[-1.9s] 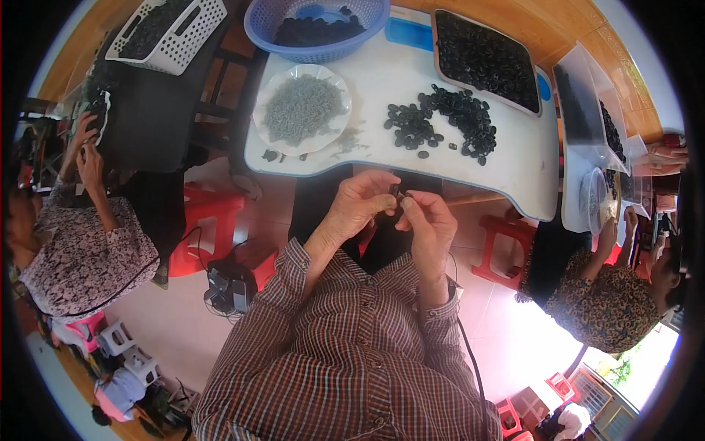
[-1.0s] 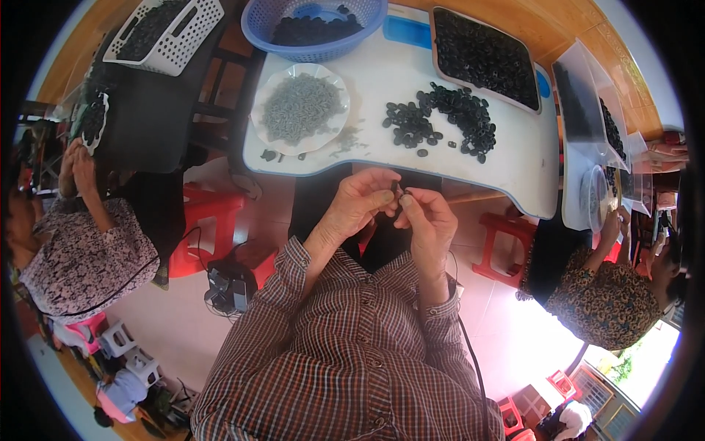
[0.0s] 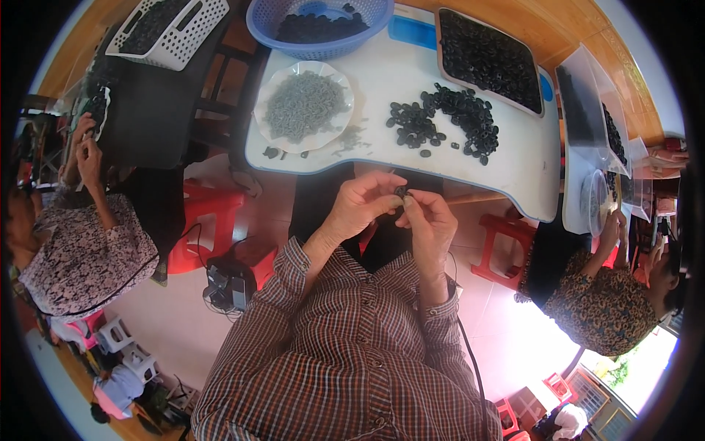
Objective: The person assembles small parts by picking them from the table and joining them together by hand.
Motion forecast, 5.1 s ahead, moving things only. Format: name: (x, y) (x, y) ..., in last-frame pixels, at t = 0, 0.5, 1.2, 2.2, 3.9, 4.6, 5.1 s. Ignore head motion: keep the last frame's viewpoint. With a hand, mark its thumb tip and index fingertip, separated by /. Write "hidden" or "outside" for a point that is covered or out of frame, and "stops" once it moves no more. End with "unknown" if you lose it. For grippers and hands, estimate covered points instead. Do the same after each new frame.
black oval plastic part: (401, 193) (401, 194) (399, 196) (397, 200) (391, 173) hidden hidden
left hand: (397, 201)/(403, 183) (398, 201)/(403, 184) (395, 203)/(402, 188) (392, 205)/(399, 191) (388, 180)/(393, 167) (368, 88)/(365, 76) (397, 160)/(406, 147)
right hand: (410, 200)/(410, 193) (409, 199)/(407, 195) (408, 200)/(404, 195) (406, 203)/(401, 199) (407, 193)/(399, 197) (404, 192)/(400, 192) (417, 170)/(420, 159)

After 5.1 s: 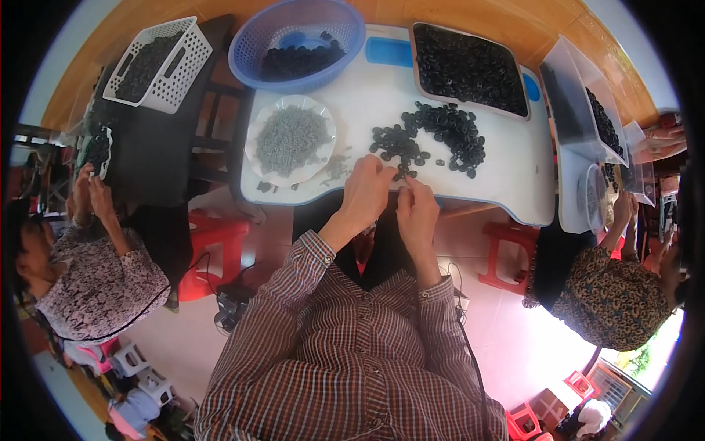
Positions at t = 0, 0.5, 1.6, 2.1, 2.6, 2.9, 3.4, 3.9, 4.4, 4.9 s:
left hand: (385, 182)/(392, 169) (374, 191)/(378, 176) (377, 205)/(379, 198) (373, 206)/(376, 207) (371, 205)/(371, 206) (359, 191)/(357, 177) (358, 192)/(360, 182) (367, 210)/(368, 205) (373, 218)/(374, 213) (366, 203)/(372, 206)
right hand: (405, 190)/(407, 179) (404, 182)/(408, 175) (390, 201)/(385, 204) (388, 210)/(384, 205) (384, 211)/(380, 207) (387, 209)/(383, 208) (392, 207)/(387, 206) (397, 209)/(391, 205) (395, 211)/(390, 207) (389, 211)/(384, 209)

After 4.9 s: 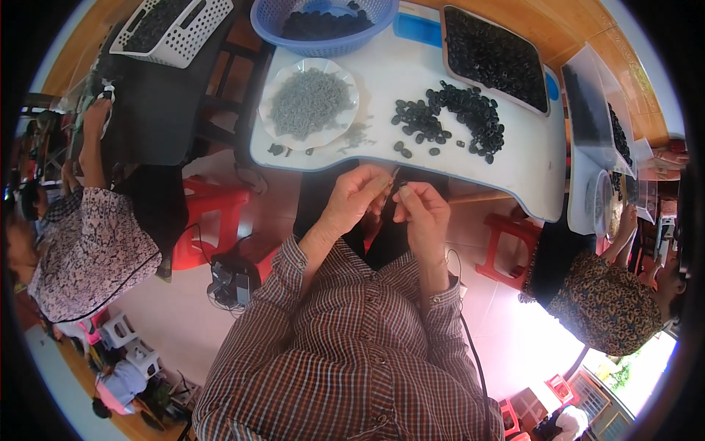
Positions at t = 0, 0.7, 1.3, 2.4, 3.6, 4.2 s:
left hand: (384, 178)/(389, 182) (385, 181)/(391, 185) (386, 182)/(391, 186) (391, 186)/(394, 185) stops

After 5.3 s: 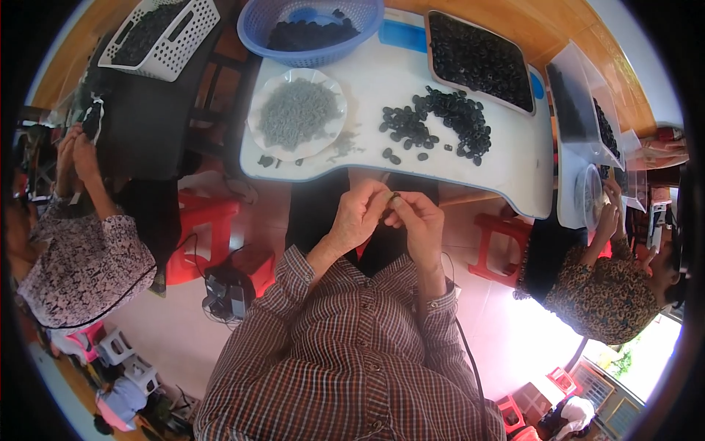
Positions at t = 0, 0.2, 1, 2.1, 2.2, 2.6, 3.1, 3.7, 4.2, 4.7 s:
black oval plastic part: (387, 152) (387, 152) hidden (401, 192) (401, 191) (394, 194) stops
left hand: (386, 195)/(387, 195) (387, 194)/(387, 195) (383, 161)/(384, 148) (392, 197)/(398, 178) (390, 196)/(395, 179) (380, 189)/(384, 181) (384, 198)/(389, 179) (384, 202)/(390, 182) stops

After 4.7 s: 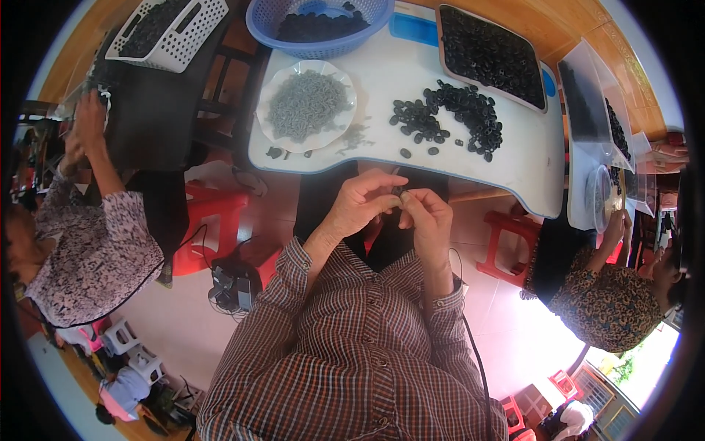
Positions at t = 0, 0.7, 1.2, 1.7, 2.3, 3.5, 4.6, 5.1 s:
black oval plastic part: (400, 192) (398, 197) (397, 201) (397, 206) (396, 207) (401, 203) (422, 211) (420, 206)
left hand: (396, 200)/(404, 182) (397, 203)/(403, 187) (397, 209)/(403, 195) (396, 213)/(404, 200) (393, 212)/(403, 197) (400, 211)/(408, 194) (421, 219)/(432, 205) (418, 210)/(429, 205)
right hand: (409, 195)/(403, 198) (407, 198)/(403, 201) (405, 204)/(403, 204) (403, 206)/(403, 208) (404, 208)/(405, 210) (412, 203)/(406, 210) (431, 218)/(423, 224) (428, 214)/(423, 223)

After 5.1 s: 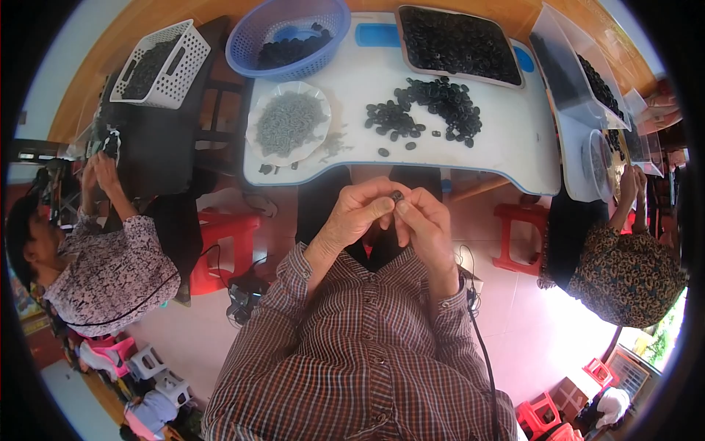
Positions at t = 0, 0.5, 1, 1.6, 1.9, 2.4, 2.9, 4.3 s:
left hand: (394, 200)/(406, 194) (385, 191)/(399, 183) (385, 194)/(395, 185) (385, 198)/(394, 193) (383, 195)/(390, 187) (377, 192)/(386, 184) (379, 193)/(382, 191) (350, 163)/(349, 153)
right hand: (405, 202)/(402, 212) (403, 200)/(405, 191) (398, 203)/(402, 185) (397, 203)/(400, 197) (393, 202)/(399, 190) (393, 202)/(397, 193) (390, 201)/(392, 202) (380, 204)/(383, 203)

